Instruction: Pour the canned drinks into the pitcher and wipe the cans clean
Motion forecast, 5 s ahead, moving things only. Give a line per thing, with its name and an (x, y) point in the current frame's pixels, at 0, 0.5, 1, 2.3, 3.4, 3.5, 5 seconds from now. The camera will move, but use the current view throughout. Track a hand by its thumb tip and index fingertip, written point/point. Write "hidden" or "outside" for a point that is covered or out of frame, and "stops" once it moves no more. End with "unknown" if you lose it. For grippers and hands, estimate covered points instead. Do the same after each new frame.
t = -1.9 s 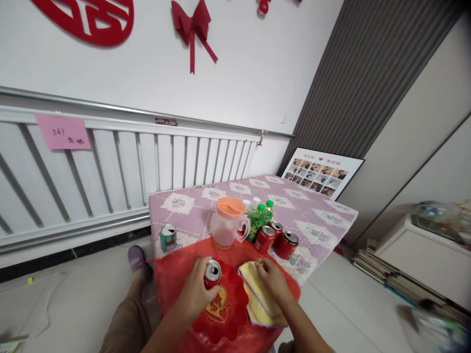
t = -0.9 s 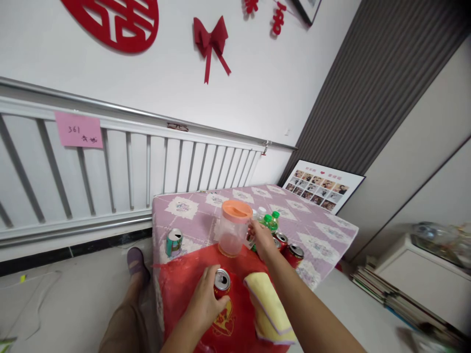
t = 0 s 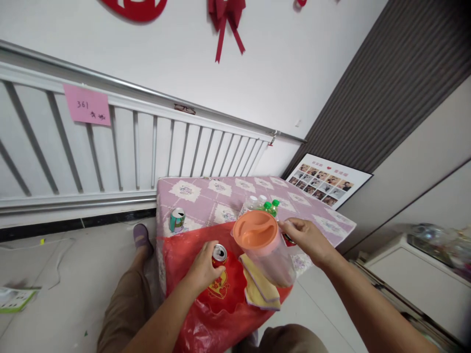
clear pitcher with orange lid: (266, 248) (263, 256) (259, 253) (253, 250) (251, 249) stops
right hand: (276, 221)/(286, 236) (267, 228)/(282, 239) (260, 229)/(274, 238) (251, 226)/(265, 235) (246, 226)/(262, 234) stops

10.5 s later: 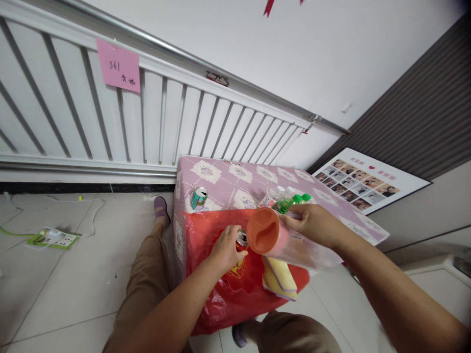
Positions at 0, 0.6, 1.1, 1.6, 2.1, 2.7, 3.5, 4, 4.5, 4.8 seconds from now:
clear pitcher with orange lid: (288, 240) (288, 240) (288, 240) (287, 240) (287, 240) (287, 240) (288, 241) (291, 242) (270, 208) (264, 198)
right hand: (278, 215)/(296, 225) (277, 216)/(296, 225) (277, 216)/(296, 225) (278, 215)/(296, 225) (278, 215)/(296, 225) (277, 216)/(295, 225) (281, 217)/(299, 226) (295, 218)/(312, 230) unknown

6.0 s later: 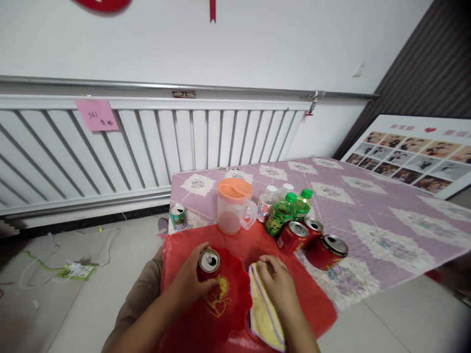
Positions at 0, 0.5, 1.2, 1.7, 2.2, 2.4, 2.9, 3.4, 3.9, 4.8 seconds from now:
red drink can: (209, 266) (208, 270) (203, 275) (207, 268) (210, 261) (211, 258) (212, 260) (207, 265) stops
yellow cloth: (266, 310) (266, 310) (266, 310) (266, 310) (266, 310) (266, 310) (266, 310) (266, 310) (270, 303) (282, 293)
left hand: (212, 280)/(209, 245) (211, 284)/(210, 251) (206, 290)/(205, 256) (212, 282)/(209, 251) (214, 274)/(213, 246) (215, 272)/(214, 243) (214, 274)/(215, 246) (211, 280)/(210, 248) stops
right hand: (260, 263)/(258, 262) (257, 263)/(255, 262) (257, 263)/(255, 263) (258, 262)/(256, 263) (258, 263)/(256, 263) (259, 263)/(256, 262) (259, 263)/(256, 262) (257, 283)/(262, 263) (257, 305)/(256, 274) (279, 278)/(276, 259)

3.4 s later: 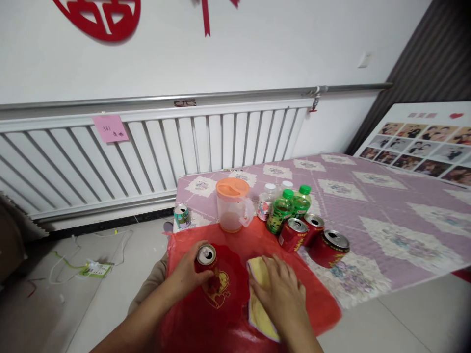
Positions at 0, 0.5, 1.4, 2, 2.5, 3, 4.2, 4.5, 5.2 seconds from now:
yellow cloth: (263, 299) (266, 296) (272, 282) (236, 277) (234, 279) (234, 281) (232, 282) (232, 288) (233, 284)
right hand: (255, 278)/(261, 259) (256, 299)/(256, 270) (273, 270)/(272, 253) (237, 261)/(238, 245) (233, 265)/(233, 248) (233, 266)/(234, 248) (229, 270)/(231, 251) stops

